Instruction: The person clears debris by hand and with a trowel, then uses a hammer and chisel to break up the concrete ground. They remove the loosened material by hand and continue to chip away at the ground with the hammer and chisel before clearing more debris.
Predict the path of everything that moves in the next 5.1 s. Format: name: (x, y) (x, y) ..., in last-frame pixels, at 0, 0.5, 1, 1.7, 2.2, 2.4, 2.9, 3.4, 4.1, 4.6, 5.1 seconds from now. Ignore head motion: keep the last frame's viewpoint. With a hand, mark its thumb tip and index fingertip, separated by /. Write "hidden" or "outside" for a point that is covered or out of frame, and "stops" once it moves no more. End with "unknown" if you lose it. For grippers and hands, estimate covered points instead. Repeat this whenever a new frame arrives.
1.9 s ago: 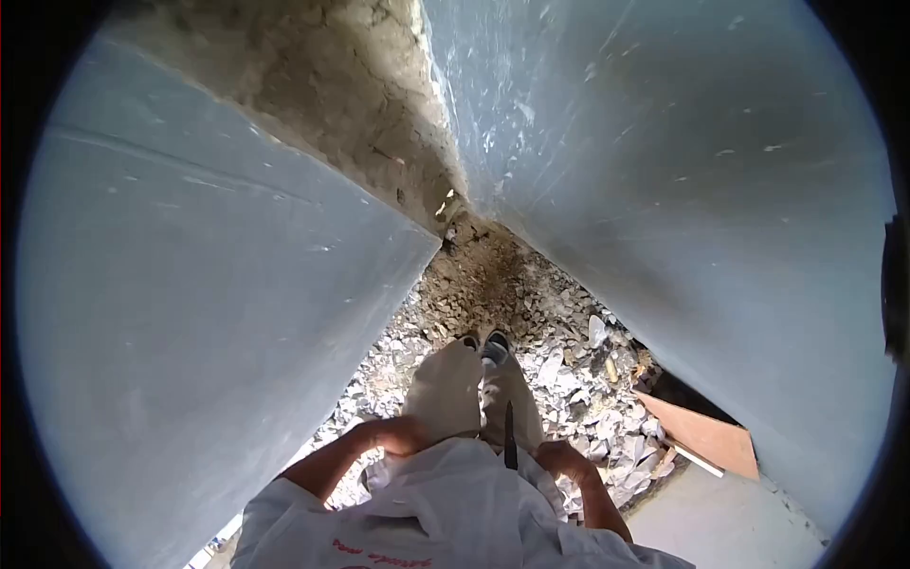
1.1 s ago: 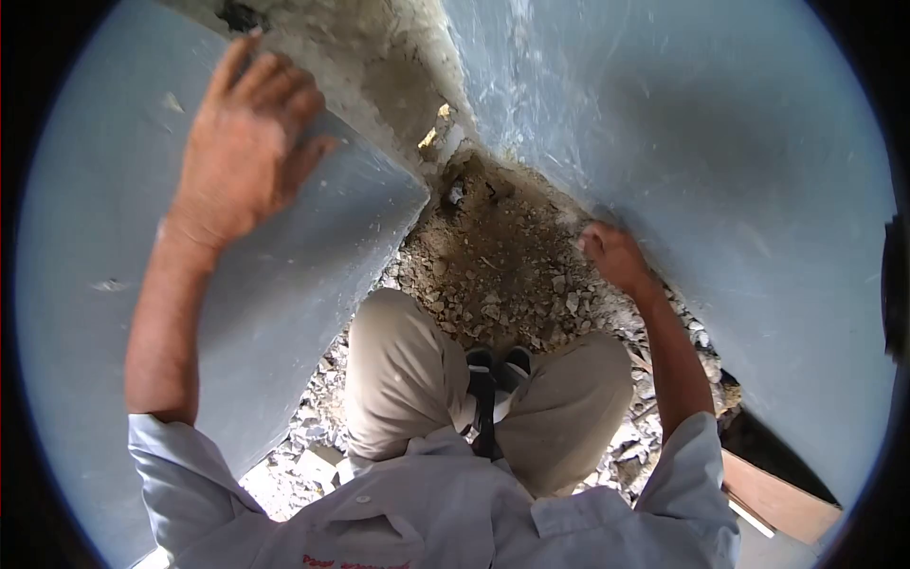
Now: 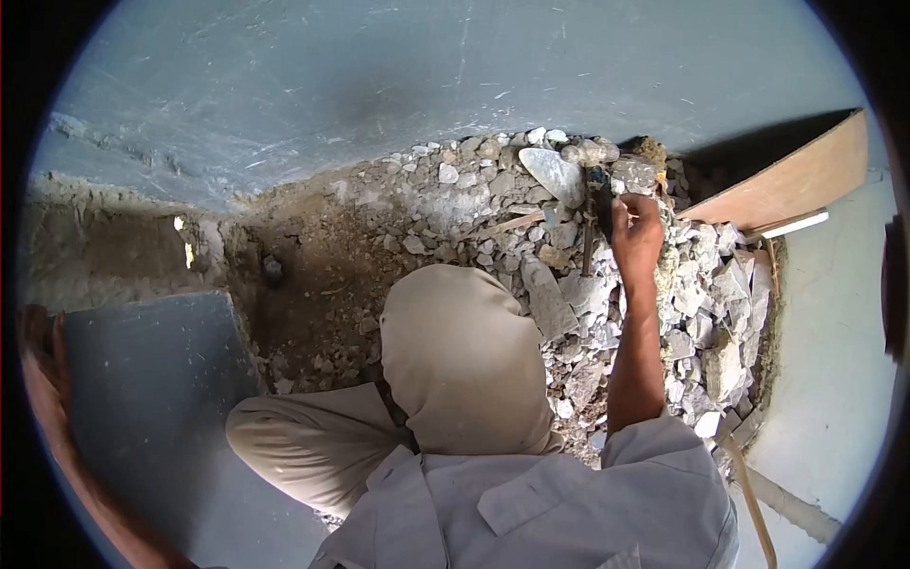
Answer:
claw hammer with black taped handle: (599, 185) (605, 181) (555, 257) (581, 300) hidden hidden hidden hidden hidden hidden hidden
long steel chisel: (587, 239) (587, 239) (587, 239) (597, 204) (421, 193) (312, 210) (276, 238) (274, 224) (261, 239) (285, 258) (302, 280)
left hand: (45, 321)/(35, 313) (56, 310)/(50, 311) (47, 320)/(36, 314) (55, 320)/(41, 312) (57, 337)/(42, 321) unknown
right hand: (620, 201)/(627, 198) (602, 200)/(618, 175) (561, 275)/(561, 249) (597, 242)/(606, 239) (452, 202)/(442, 188) (332, 199)/(326, 193) (288, 243)/(290, 239) (287, 219)/(285, 218) (280, 239)/(280, 239) (301, 248)/(306, 247) (318, 268)/(320, 262)

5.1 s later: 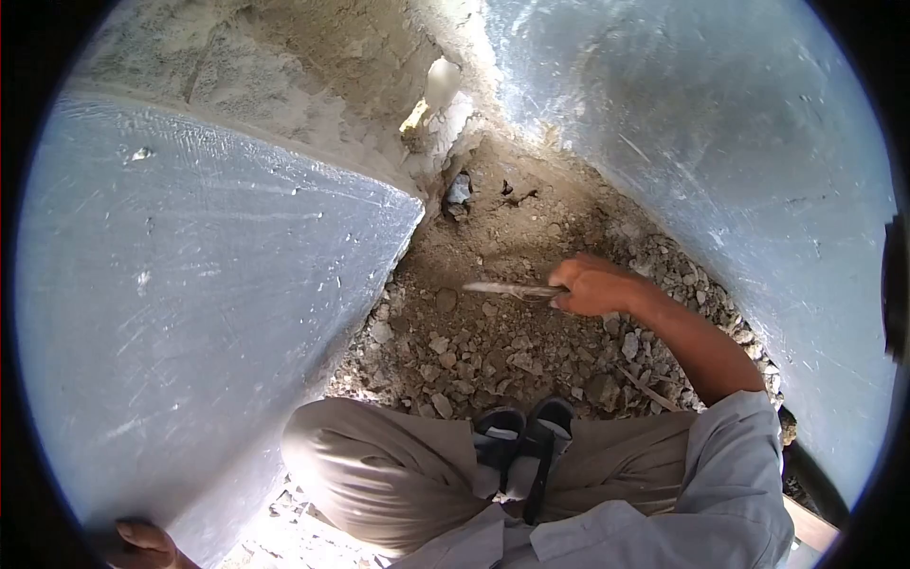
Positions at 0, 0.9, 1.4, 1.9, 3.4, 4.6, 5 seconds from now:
claw hammer with black taped handle: hidden hidden hidden hidden (680, 442) (526, 305) (519, 280)
long steel chisel: (529, 290) hidden hidden hidden (481, 398) (478, 218) (484, 227)
right hand: (559, 299)/(560, 290) (455, 192)/(458, 198) unknown

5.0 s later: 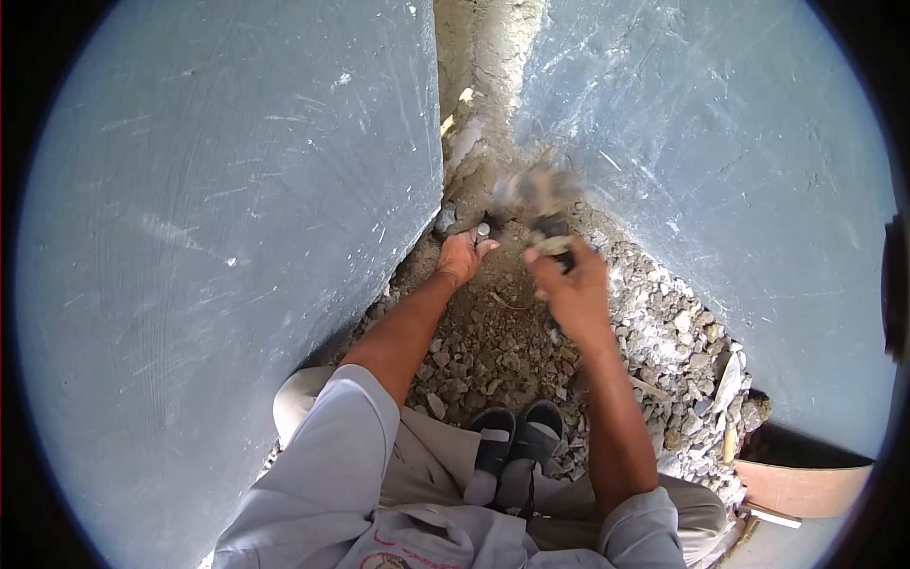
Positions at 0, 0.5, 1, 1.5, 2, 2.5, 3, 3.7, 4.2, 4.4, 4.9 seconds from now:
claw hammer with black taped handle: (549, 225) (525, 237) (520, 240) (523, 266) (543, 319) (544, 311) (544, 258) (572, 248) (552, 262) (705, 223) (647, 228)
long steel chisel: (481, 235) (479, 239) (477, 244) (472, 249) (476, 225) (477, 216) (503, 231) (514, 239) stops
left hand: (497, 244)/(481, 235) (495, 246)/(482, 237) (491, 250)/(480, 245) (485, 258)/(480, 248) (489, 232)/(481, 232) (496, 222)/(487, 222) (514, 233)/(505, 225) (511, 243)/(507, 233) (514, 254)/(506, 232) (512, 263)/(500, 229) (509, 272)/(499, 229)
right hand: (531, 257)/(541, 245) (515, 269)/(525, 248) (511, 263)/(520, 250) (518, 290)/(531, 284) (560, 340)/(562, 336) (542, 329)/(551, 329) (543, 272)/(547, 270) (552, 269)/(559, 258) (536, 283)/(543, 274) (632, 222)/(633, 225) (607, 245)/(608, 246)

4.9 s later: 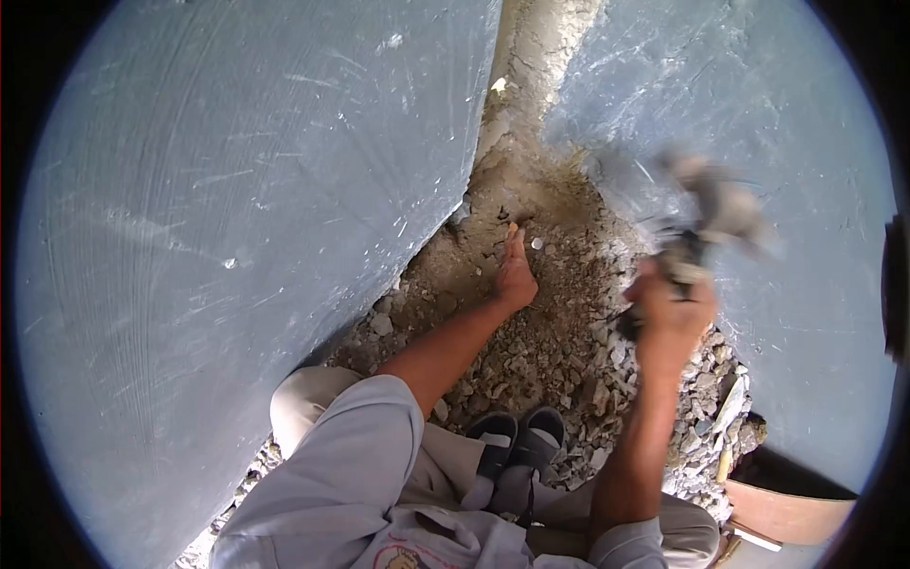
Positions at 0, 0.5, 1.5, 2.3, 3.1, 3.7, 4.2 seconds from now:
claw hammer with black taped handle: (690, 253) (638, 252) (568, 221) (617, 223) (535, 210) (530, 222) (505, 238)
long steel chisel: (536, 246) (536, 250) (544, 270) (542, 200) (455, 247) (439, 245) (431, 250)
left hand: (525, 273)/(519, 228) (523, 279)/(516, 229) (521, 287)/(525, 242) (541, 209)/(530, 205) (474, 261)/(453, 274) (463, 254)/(443, 276) (458, 256)/(446, 277)
right hand: (647, 265)/(647, 266) (613, 274)/(619, 266) (576, 250)/(583, 238) (606, 260)/(608, 239) (534, 232)/(548, 229) (533, 252)/(548, 239) (511, 256)/(527, 262)

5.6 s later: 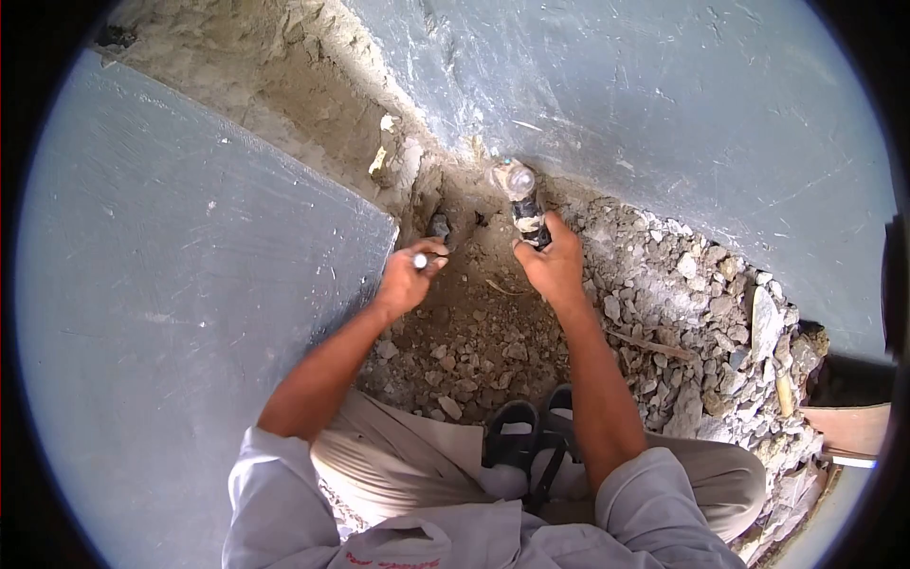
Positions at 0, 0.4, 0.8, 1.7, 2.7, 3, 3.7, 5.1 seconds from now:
claw hammer with black taped handle: (528, 213) (528, 236) (496, 253) (468, 319) (439, 334) (425, 323) (455, 286) (521, 247)
long steel chisel: (422, 262) (426, 261) (443, 263) (435, 267) (432, 261) (433, 261) (441, 257) (473, 229)
left hand: (442, 264)/(443, 255) (438, 257)/(435, 250) (445, 257)/(449, 250) (428, 267)/(436, 265) (425, 258)/(428, 257) (427, 258)/(430, 258) (433, 266)/(436, 265) (472, 222)/(474, 222)
right hand: (518, 240)/(533, 231) (517, 257)/(532, 251) (492, 276)/(509, 272) (490, 328)/(486, 304) (456, 310)/(455, 298) (451, 317)/(450, 302) (477, 308)/(480, 297) (493, 255)/(500, 251)

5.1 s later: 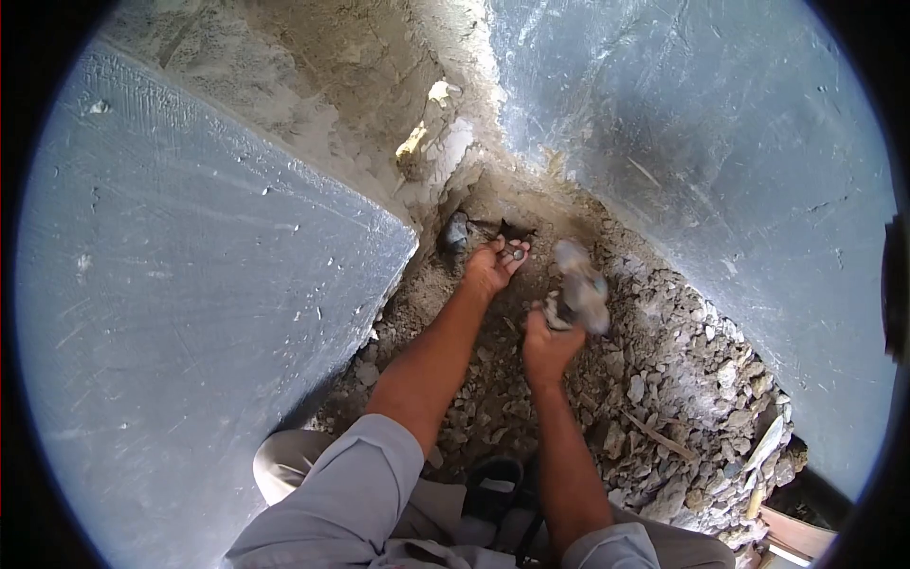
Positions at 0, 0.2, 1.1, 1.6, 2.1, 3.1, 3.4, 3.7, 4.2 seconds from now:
claw hammer with black taped handle: (566, 304) (546, 293) (530, 312) (565, 305) (563, 294) (562, 298) (555, 296) (535, 260) (501, 243)
long steel chisel: (500, 246) (494, 243) (493, 238) (512, 247) (515, 231) (502, 272) (471, 286) (417, 360) (250, 568)
left hand: (501, 238)/(504, 238) (505, 240)/(509, 241) (488, 226)/(497, 227) (513, 239)/(520, 242) (506, 222)/(518, 221) (498, 276)/(506, 282) (471, 307)/(466, 313) (357, 419)/(345, 400) (134, 515)/(119, 518)
right hand: (530, 304)/(539, 301) (526, 315)/(534, 317) (502, 318)/(516, 306) (537, 316)/(552, 306) (539, 306)/(554, 297) (536, 318)/(548, 313) (535, 319)/(547, 310) (514, 286)/(527, 279) (470, 256)/(491, 255)

